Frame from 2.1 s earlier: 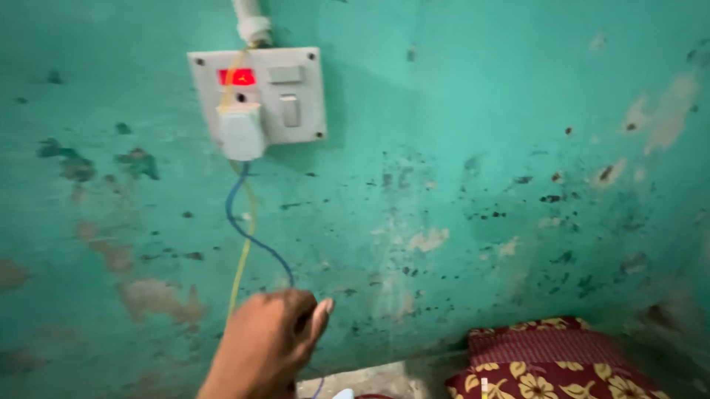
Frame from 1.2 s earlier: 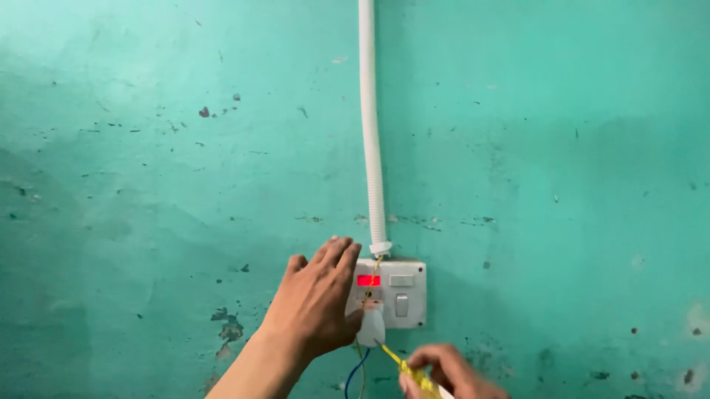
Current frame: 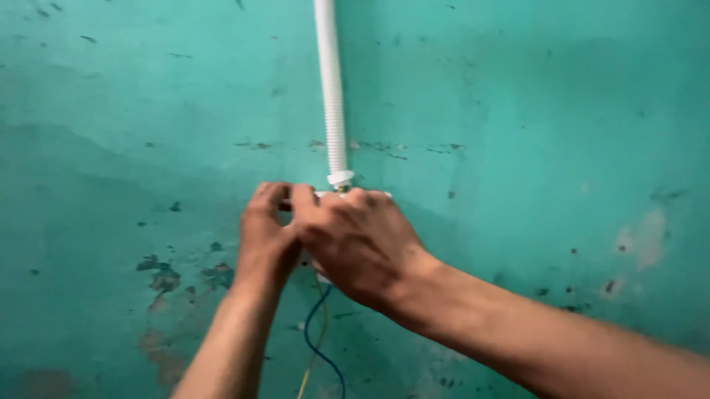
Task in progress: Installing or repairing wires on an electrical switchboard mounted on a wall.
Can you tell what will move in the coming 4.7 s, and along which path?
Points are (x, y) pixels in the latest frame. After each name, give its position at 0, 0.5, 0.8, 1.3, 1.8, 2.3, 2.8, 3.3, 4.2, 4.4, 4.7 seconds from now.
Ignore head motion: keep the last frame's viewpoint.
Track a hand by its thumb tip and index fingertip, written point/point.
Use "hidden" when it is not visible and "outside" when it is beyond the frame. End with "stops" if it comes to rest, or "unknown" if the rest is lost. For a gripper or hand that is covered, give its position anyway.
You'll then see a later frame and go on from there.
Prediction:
yellow tester screwdriver: hidden hidden hidden hidden hidden (307, 230) (310, 209) hidden hidden hidden hidden
left hand: (309, 209)/(302, 191) (312, 215)/(315, 195) (315, 214)/(312, 194) (307, 217)/(310, 196) (302, 213)/(305, 191) (283, 229)/(304, 193) (284, 230)/(303, 191) (286, 227)/(305, 191) (276, 224)/(296, 189) (276, 222)/(293, 188) (280, 215)/(292, 188)
right hand: (315, 231)/(319, 214) (304, 228)/(309, 218) (310, 223)/(318, 214) (307, 234)/(317, 226) (300, 235)/(311, 231) (309, 248)/(316, 239) (314, 227)/(322, 221) (305, 241)/(313, 240) (299, 241)/(306, 235) (299, 235)/(291, 215) (284, 238)/(298, 232)

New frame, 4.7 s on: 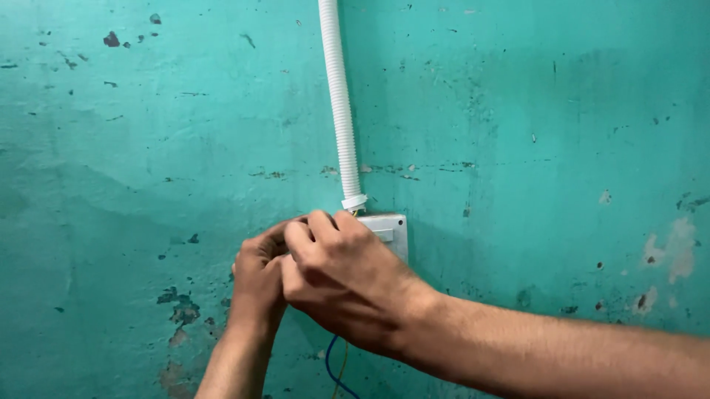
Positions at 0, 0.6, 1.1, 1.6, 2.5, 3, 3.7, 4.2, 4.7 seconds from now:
left hand: (300, 246)/(311, 217) (288, 258)/(311, 216) (286, 264)/(306, 218) (287, 264)/(309, 219) (287, 268)/(311, 218) (298, 259)/(306, 218) (291, 255)/(306, 218) (302, 246)/(306, 218) (306, 243)/(308, 220)
right hand: (310, 272)/(324, 265) (328, 259)/(341, 253) (333, 265)/(341, 254) (321, 268)/(330, 254) (333, 257)/(340, 248) (327, 257)/(338, 250) (329, 262)/(346, 264) (322, 248)/(323, 234) (311, 253)/(312, 246)

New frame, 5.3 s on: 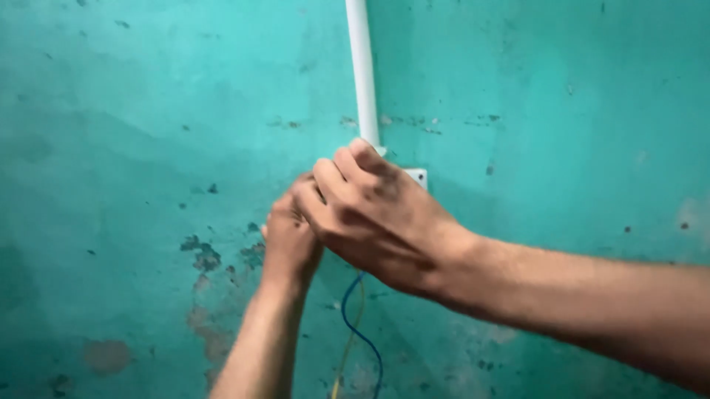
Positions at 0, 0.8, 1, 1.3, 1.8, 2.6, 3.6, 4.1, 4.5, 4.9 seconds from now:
left hand: (329, 191)/(326, 169) (329, 195)/(332, 177) (329, 192)/(331, 171) (334, 196)/(331, 170) (341, 204)/(338, 182) (341, 202)/(335, 174) (349, 198)/(346, 186) (345, 195)/(337, 185) (348, 204)/(334, 176) (347, 202)/(333, 170)
right hand: (330, 205)/(335, 192) (325, 203)/(325, 176) (323, 210)/(322, 194) (325, 221)/(319, 200) (327, 224)/(321, 194) (336, 218)/(347, 205) (336, 205)/(337, 189) (326, 202)/(334, 191) (329, 203)/(340, 192) (333, 198)/(351, 192)

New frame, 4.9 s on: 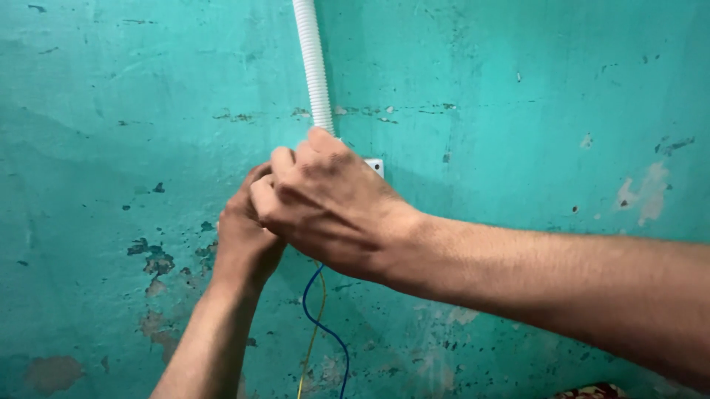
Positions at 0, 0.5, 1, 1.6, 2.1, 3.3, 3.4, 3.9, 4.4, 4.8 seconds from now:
left hand: (300, 196)/(284, 163) (295, 205)/(284, 164) (291, 202)/(287, 167) (291, 203)/(290, 167) (300, 201)/(289, 163) (284, 215)/(284, 165) (285, 212)/(284, 166) (284, 208)/(280, 163) (263, 230)/(279, 164) (264, 228)/(274, 155)
right hand: (278, 191)/(298, 185) (278, 199)/(285, 182) (280, 192)/(300, 184) (280, 195)/(293, 181) (294, 199)/(296, 176) (292, 195)/(310, 193) (274, 199)/(290, 189) (287, 203)/(301, 194) (298, 185)/(290, 174) (294, 201)/(294, 185)

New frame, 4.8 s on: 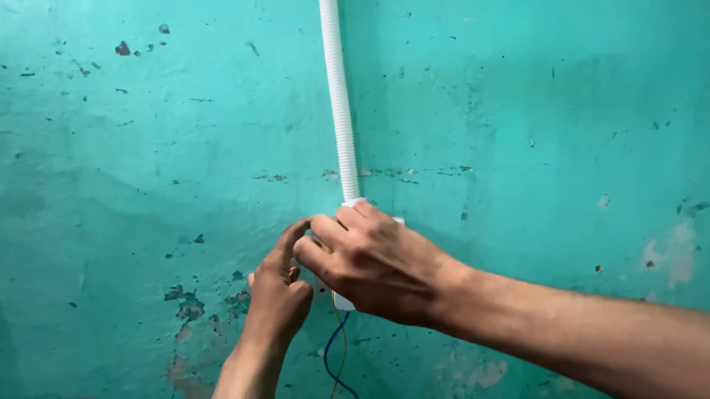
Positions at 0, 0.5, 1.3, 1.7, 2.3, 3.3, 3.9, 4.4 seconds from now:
yellow tester screwdriver: (321, 244) (324, 240) (329, 233) (324, 236) hidden hidden (385, 187) (374, 221)
left hand: (298, 285)/(311, 218) (295, 287)/(309, 220) (298, 285)/(311, 220) (294, 284)/(312, 220) (300, 277)/(312, 220) (298, 290)/(314, 220) (324, 256)/(315, 219) (324, 245)/(316, 223)
right hand: (332, 264)/(333, 250) (345, 239)/(336, 230) (333, 252)/(324, 237) (315, 272)/(333, 248) (312, 270)/(338, 243) (350, 247)/(363, 248) (359, 196)/(367, 192) (376, 221)/(381, 223)

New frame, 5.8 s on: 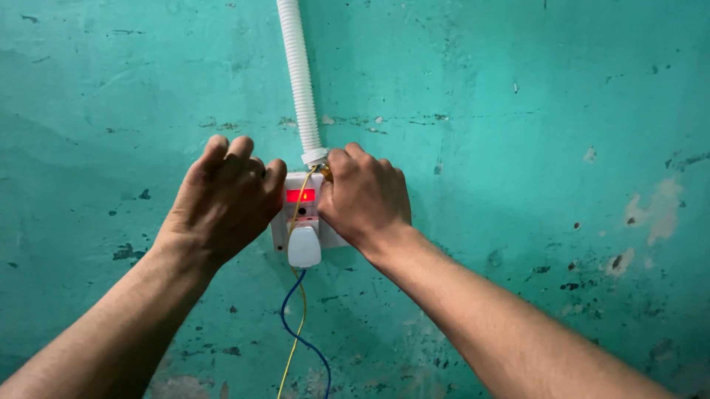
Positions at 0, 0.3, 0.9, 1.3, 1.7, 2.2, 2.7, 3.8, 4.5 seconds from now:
left hand: (253, 186)/(249, 194) (255, 187)/(258, 179) (251, 190)/(250, 192) (245, 191)/(247, 189) (247, 192)/(249, 194) (251, 192)/(256, 184) (259, 194)/(264, 183) stops

